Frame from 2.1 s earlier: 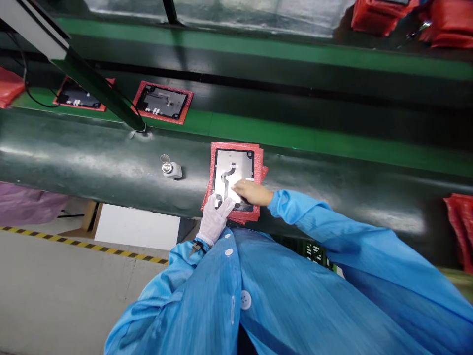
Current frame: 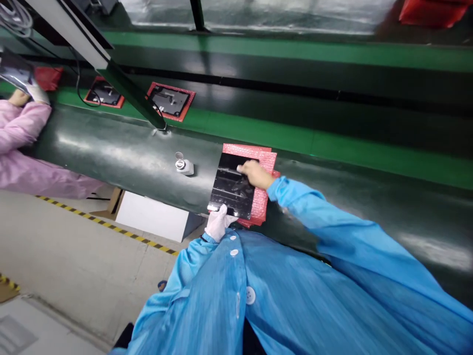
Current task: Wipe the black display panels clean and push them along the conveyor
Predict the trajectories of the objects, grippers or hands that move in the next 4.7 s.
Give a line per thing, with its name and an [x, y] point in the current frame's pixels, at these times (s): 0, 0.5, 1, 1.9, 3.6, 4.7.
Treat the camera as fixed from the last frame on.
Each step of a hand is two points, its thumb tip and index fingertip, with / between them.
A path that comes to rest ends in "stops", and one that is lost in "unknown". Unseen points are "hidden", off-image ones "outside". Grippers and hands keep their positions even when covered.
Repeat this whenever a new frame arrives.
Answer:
black display panel: [234, 184] [233, 188] [236, 186] [226, 170] [237, 115] [215, 113]
red bubble-wrap sleeve: [248, 182] [248, 182] [248, 182] [248, 182] [241, 111] [216, 113]
small white wiping cloth: [240, 169] [225, 154] [237, 176] [273, 187] [289, 220] [253, 177]
left hand: [227, 205]/[233, 210] [230, 207]/[235, 212] [229, 206]/[236, 211] [225, 203]/[222, 194] [244, 93]/[239, 77] [233, 212]/[236, 193]
right hand: [240, 178]/[236, 181] [224, 158]/[222, 163] [238, 186]/[230, 186] [275, 193]/[263, 186] [292, 221]/[285, 212] [254, 178]/[251, 179]

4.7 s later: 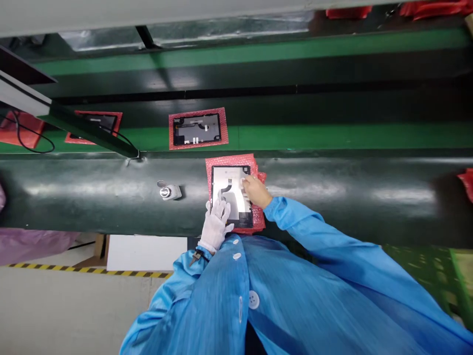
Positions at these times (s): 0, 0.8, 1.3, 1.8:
small white wiping cloth: [242, 183] [221, 199] [233, 192] [237, 188]
right hand: [244, 184]/[241, 186] [222, 197]/[219, 201] [236, 195]/[232, 198] [242, 194]/[238, 196]

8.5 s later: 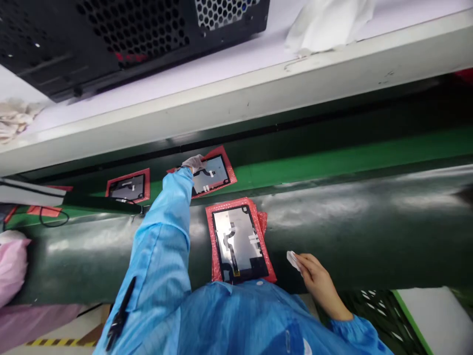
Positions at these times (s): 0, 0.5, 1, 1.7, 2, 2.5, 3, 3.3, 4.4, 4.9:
black display panel: [208, 175] [157, 202] stops
red bubble-wrap sleeve: [210, 172] [158, 201] stops
small white wiping cloth: [293, 260] [223, 254] [181, 259] [172, 246] [165, 241] [220, 223] [244, 211] [251, 217] [241, 225] [224, 228]
left hand: [206, 148]/[204, 146] [197, 212]/[190, 202] [132, 290]/[146, 289] [178, 325]/[188, 334] [187, 314]/[196, 326] [249, 287]/[248, 268] [249, 284]/[248, 263] [249, 284]/[248, 263] [248, 283]/[248, 262] [234, 283]/[238, 260]
right hand: [299, 262]/[290, 257] [217, 250]/[215, 250] [178, 261]/[178, 261] [173, 246]/[174, 246] [167, 248]/[167, 248] [224, 225]/[221, 227] [248, 217]/[244, 219] [252, 219]/[249, 220] [244, 234]/[239, 234] [229, 235]/[226, 237]

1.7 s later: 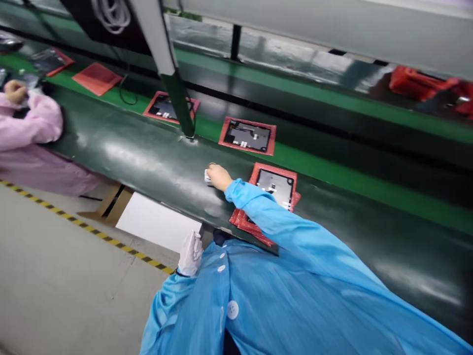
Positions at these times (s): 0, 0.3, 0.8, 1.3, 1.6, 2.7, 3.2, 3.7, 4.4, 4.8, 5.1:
small white wiping cloth: [208, 176] [206, 168] [254, 182] [279, 184] [282, 191] [271, 193] [256, 187] [262, 218] [284, 201] [295, 210] [274, 218]
left hand: [194, 230]/[197, 240] [206, 226]/[207, 237] [258, 236]/[263, 224] [255, 236]/[261, 222] [254, 236]/[261, 223] [255, 235]/[262, 222] [243, 229]/[254, 216] [249, 233]/[258, 229] [272, 233]/[269, 217] [275, 220]/[275, 207] unknown
right hand: [210, 176]/[208, 177] [206, 173]/[203, 175] [257, 185]/[252, 185] [280, 190]/[273, 191] [282, 193]/[277, 193] [270, 200]/[263, 199] [258, 194]/[252, 195] [267, 211]/[259, 213] [283, 205]/[277, 205] [291, 208]/[287, 206] [270, 215]/[271, 217]

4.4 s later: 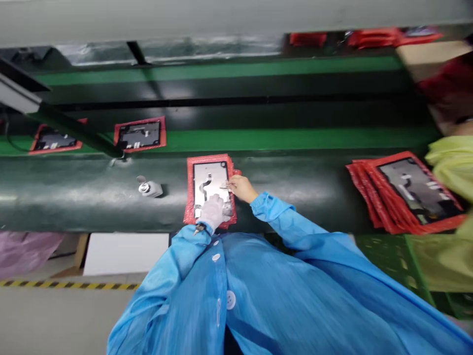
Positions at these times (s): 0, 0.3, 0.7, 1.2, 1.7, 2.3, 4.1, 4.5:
black display panel: [211, 189] [203, 187] [204, 188] [205, 191] [206, 193] [204, 195] hidden [193, 183]
small white wiping cloth: [225, 185] [232, 191] [219, 205] [210, 209] [215, 222] [209, 169] [217, 216] [233, 206]
left hand: [225, 218]/[219, 205] [213, 208]/[211, 196] unknown
right hand: [226, 189]/[221, 191] [227, 190]/[226, 189] [214, 204]/[216, 205] [214, 209]/[208, 209] [220, 214]/[213, 216] [208, 176]/[204, 178] [225, 216]/[214, 217] [238, 208]/[228, 206]

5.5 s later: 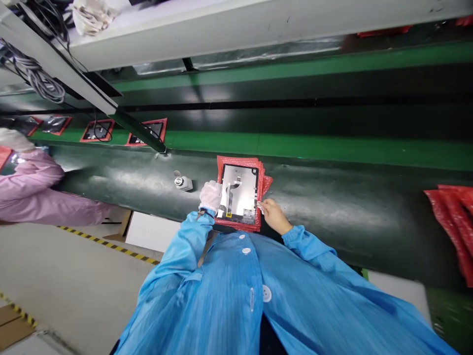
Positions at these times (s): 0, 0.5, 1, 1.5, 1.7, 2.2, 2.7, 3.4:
black display panel: [238, 193] [225, 137] [227, 126] [198, 131] stops
red bubble-wrap sleeve: [239, 192] [228, 136] [231, 126] [201, 130] stops
small white wiping cloth: [259, 205] [266, 207] [276, 213] [237, 198] [242, 190] [237, 189] [233, 188] [243, 185]
left hand: [221, 186]/[221, 190] [220, 147]/[218, 148] [229, 108]/[224, 99] [227, 223]/[231, 212] [226, 224]/[231, 213] [228, 229]/[234, 219] [225, 226]/[235, 219] [247, 216]/[246, 208]
right hand: [261, 207]/[254, 207] [267, 208]/[257, 204] [280, 217]/[273, 210] [242, 197]/[238, 196] [245, 194]/[241, 192] unknown

